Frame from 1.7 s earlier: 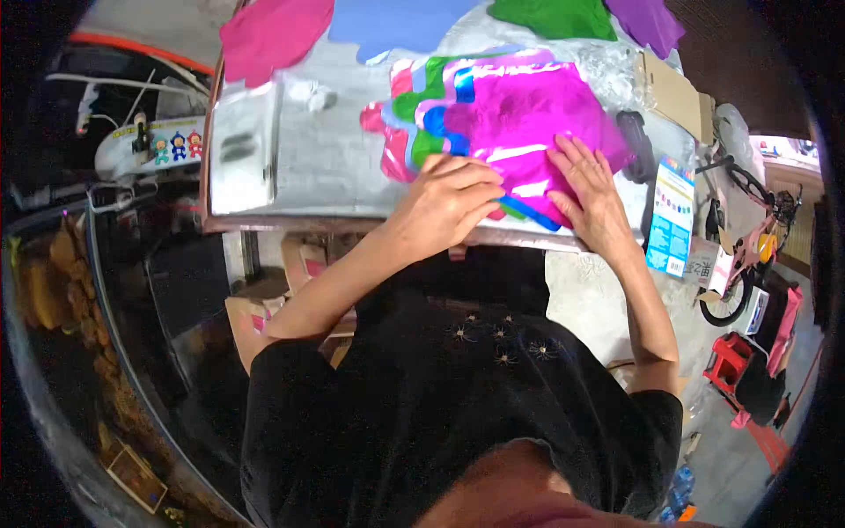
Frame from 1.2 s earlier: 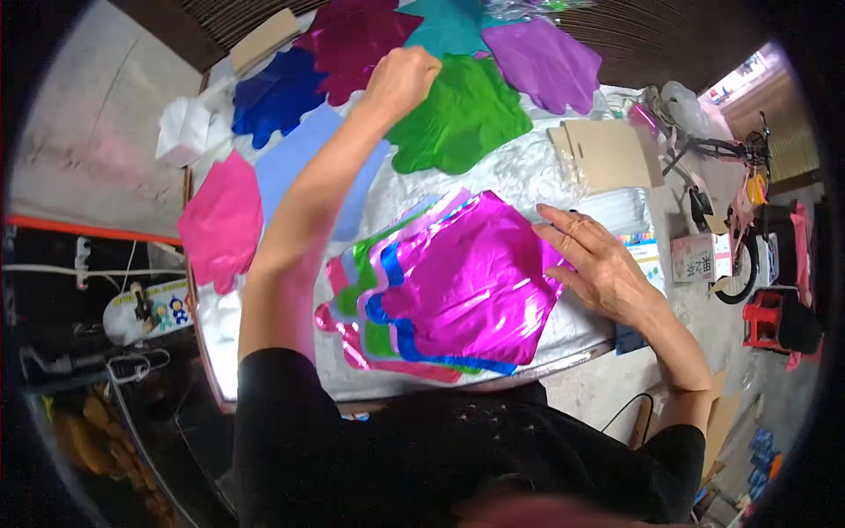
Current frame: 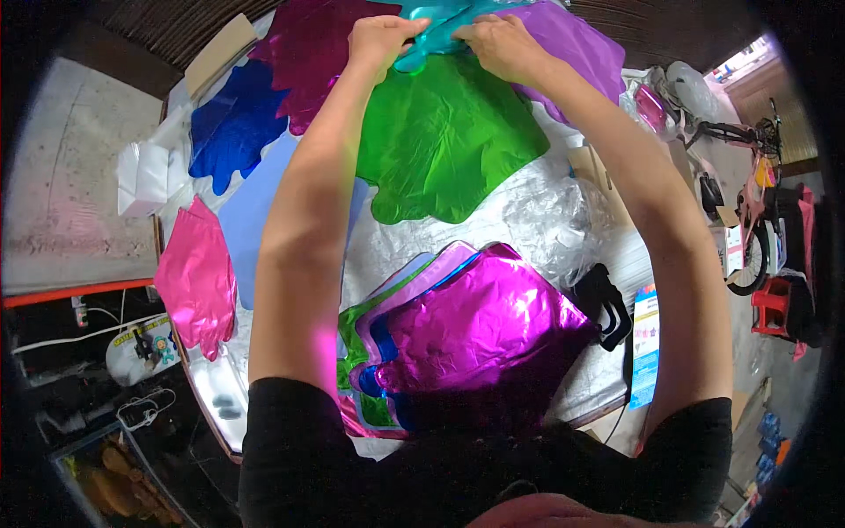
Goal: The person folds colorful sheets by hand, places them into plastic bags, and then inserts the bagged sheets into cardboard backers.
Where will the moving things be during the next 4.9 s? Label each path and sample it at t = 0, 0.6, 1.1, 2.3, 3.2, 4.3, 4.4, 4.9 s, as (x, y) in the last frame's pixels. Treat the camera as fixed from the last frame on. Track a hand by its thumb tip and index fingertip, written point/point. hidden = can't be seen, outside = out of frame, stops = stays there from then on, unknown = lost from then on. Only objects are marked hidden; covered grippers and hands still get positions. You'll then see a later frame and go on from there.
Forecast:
teal foil sheet: (442, 22) (395, 24) (400, 51) (524, 317) (496, 326) (487, 320) stops
bundle of white strings: hidden hidden hidden (439, 430) (459, 418) (446, 407) (442, 410) (438, 415)
left hand: (425, 33)/(408, 33) outside (225, 88)/(225, 69) (439, 451)/(440, 435) (420, 428)/(423, 423) (370, 423)/(358, 412) (365, 420)/(356, 412) (350, 430)/(344, 422)
right hand: (469, 43)/(448, 30) (425, 48)/(436, 28) (439, 23)/(444, 24) (563, 360)/(563, 343) (553, 378)/(542, 360) (560, 411)/(563, 391) (549, 396)/(549, 377) (549, 399)/(551, 384)

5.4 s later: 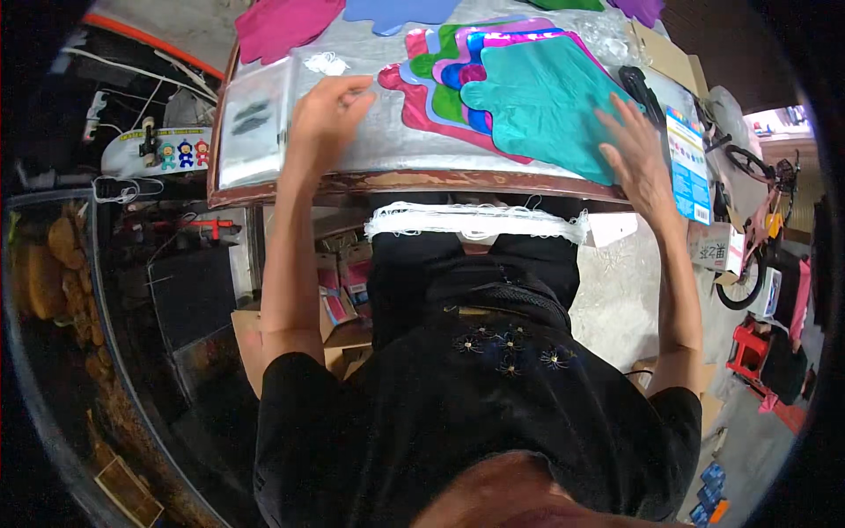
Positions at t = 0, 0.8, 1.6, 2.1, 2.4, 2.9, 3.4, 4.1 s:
stack of colorful foil sheets: (469, 99) (501, 95) (498, 93) (502, 87) (489, 88) (493, 87) (486, 83) (484, 89)
teal foil sheet: (548, 103) (540, 103) (528, 96) (508, 89) (491, 86) (486, 83) stops
left hand: (368, 100)/(367, 89) (415, 67)/(393, 51) (394, 74)/(399, 54) (379, 76)/(397, 46) (384, 80)/(401, 47) (394, 98)/(408, 50) (399, 94)/(410, 49) (400, 93)/(410, 50)
right hand: (610, 147)/(607, 112) (594, 151)/(596, 116) (577, 136)/(592, 102) (571, 102)/(596, 72) (555, 96)/(581, 70) (579, 114)/(579, 65) (576, 90)/(566, 52) (578, 100)/(570, 61)

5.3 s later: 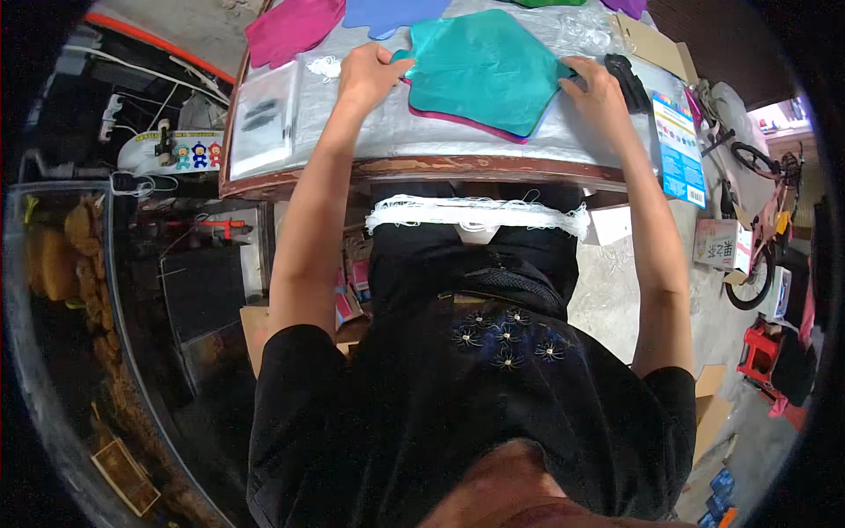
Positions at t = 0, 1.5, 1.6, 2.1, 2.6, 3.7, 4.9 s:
left hand: (411, 65)/(385, 71) (436, 122)/(426, 92) (436, 121)/(423, 90) (436, 120)/(418, 86) (394, 41)/(389, 40) (404, 52)/(410, 51) (434, 119)/(420, 97)
right hand: (565, 79)/(565, 60) (546, 30)/(537, 34) (545, 30)/(537, 33) (548, 38)/(542, 38) (565, 109)/(555, 80) (590, 83)/(579, 64) (552, 48)/(556, 52)

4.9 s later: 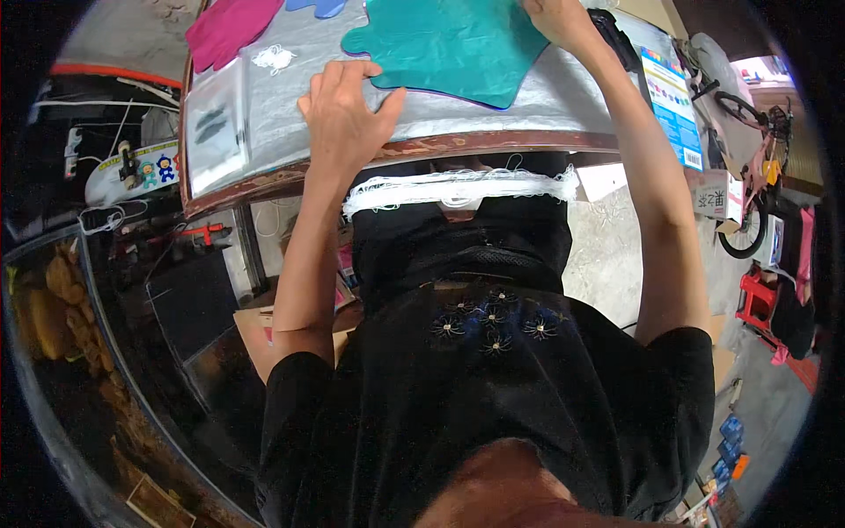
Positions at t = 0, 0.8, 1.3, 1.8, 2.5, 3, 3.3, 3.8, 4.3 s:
stack of colorful foil sheets: (452, 42) (453, 37) (443, 25) (445, 32) (442, 32) (452, 33) stops
teal foil sheet: (452, 42) (453, 37) (442, 23) (438, 10) (437, 12) (445, 13) (437, 15) (444, 8) (439, 17)
left hand: (397, 96)/(379, 74) (396, 78)/(397, 64) (387, 70)/(380, 55) (391, 62)/(371, 65) (390, 56)/(364, 66) (390, 58)/(362, 65) (380, 56)/(362, 47) (437, 54)/(433, 43) (440, 61)/(432, 50)
right hand: (524, 4)/(528, 8) (535, 76)/(520, 55) (529, 71)/(530, 56) (526, 67)/(531, 67) (517, 56)/(530, 54) (470, 114)/(451, 60) unknown

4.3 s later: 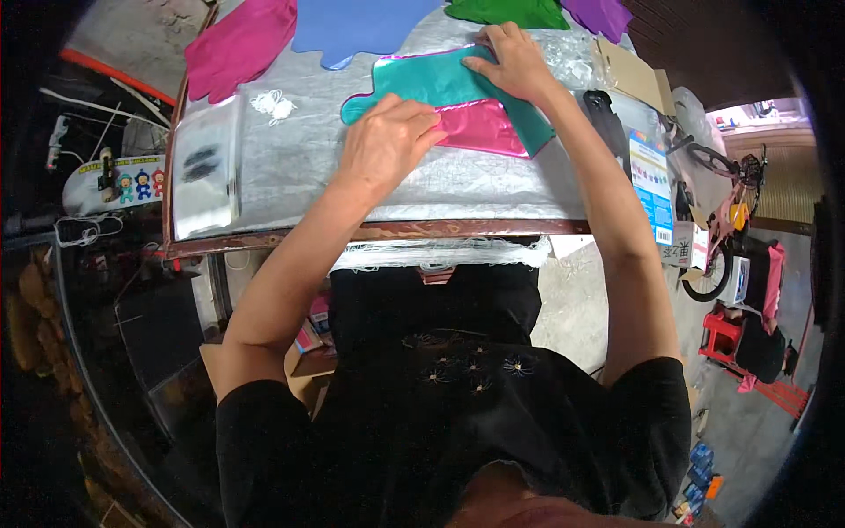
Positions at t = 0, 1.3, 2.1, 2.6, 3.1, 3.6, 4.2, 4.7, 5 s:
stack of colorful foil sheets: (452, 103) (455, 111) (454, 113) (447, 109) (467, 103) (468, 103) (468, 99) (481, 116) (474, 114)
left hand: (440, 135)/(434, 122) (425, 115)/(418, 92) (423, 113)/(424, 91) (423, 115)/(421, 93) (441, 86)/(444, 66) (458, 73)/(455, 43) (450, 101)/(460, 84) (454, 109)/(461, 97) (454, 117)/(458, 100)
right hand: (472, 61)/(484, 36) (491, 131)/(484, 115) (485, 127)/(479, 115) (475, 140)/(474, 129) (482, 143)/(467, 123) (480, 141)/(460, 118) (474, 138)/(457, 118) (502, 113)/(505, 104) (493, 126)/(510, 140)

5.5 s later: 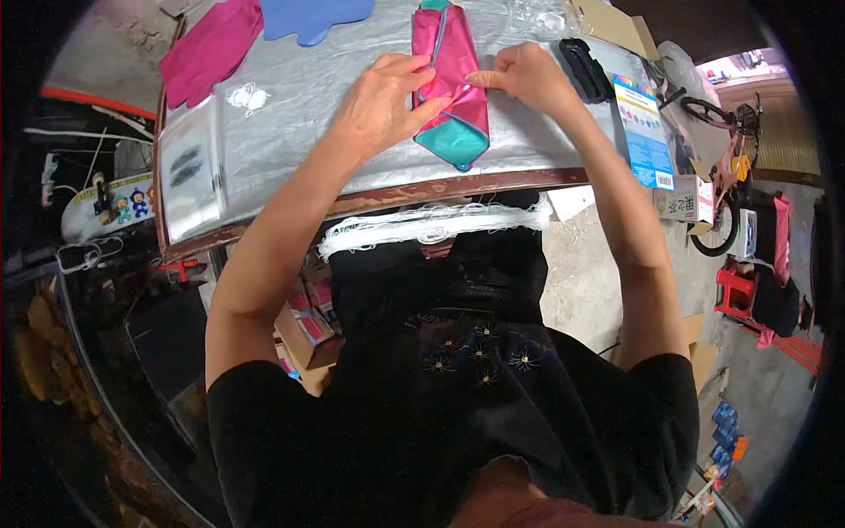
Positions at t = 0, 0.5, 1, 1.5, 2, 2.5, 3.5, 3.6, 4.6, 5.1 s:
stack of colorful foil sheets: (449, 84) (455, 86) (454, 86) (456, 86) (454, 88) (449, 91) (433, 70) (436, 68) (429, 68) (447, 92)
left hand: (444, 103)/(430, 74) (444, 106)/(432, 78) (446, 108)/(432, 80) (445, 103)/(431, 72) (442, 103)/(432, 74) (406, 99)/(417, 92) (412, 115)/(406, 110) (412, 106)/(403, 103) (420, 63)/(411, 71) (435, 76)/(447, 86)
right hand: (470, 78)/(511, 83) (463, 24)/(488, 35) (429, 27)/(470, 26) (482, 70)/(518, 72) (485, 80)/(481, 67) (500, 93)/(472, 79) (475, 106)/(473, 90) (470, 98)/(472, 92) (469, 92)/(476, 100) (485, 128)/(487, 139)

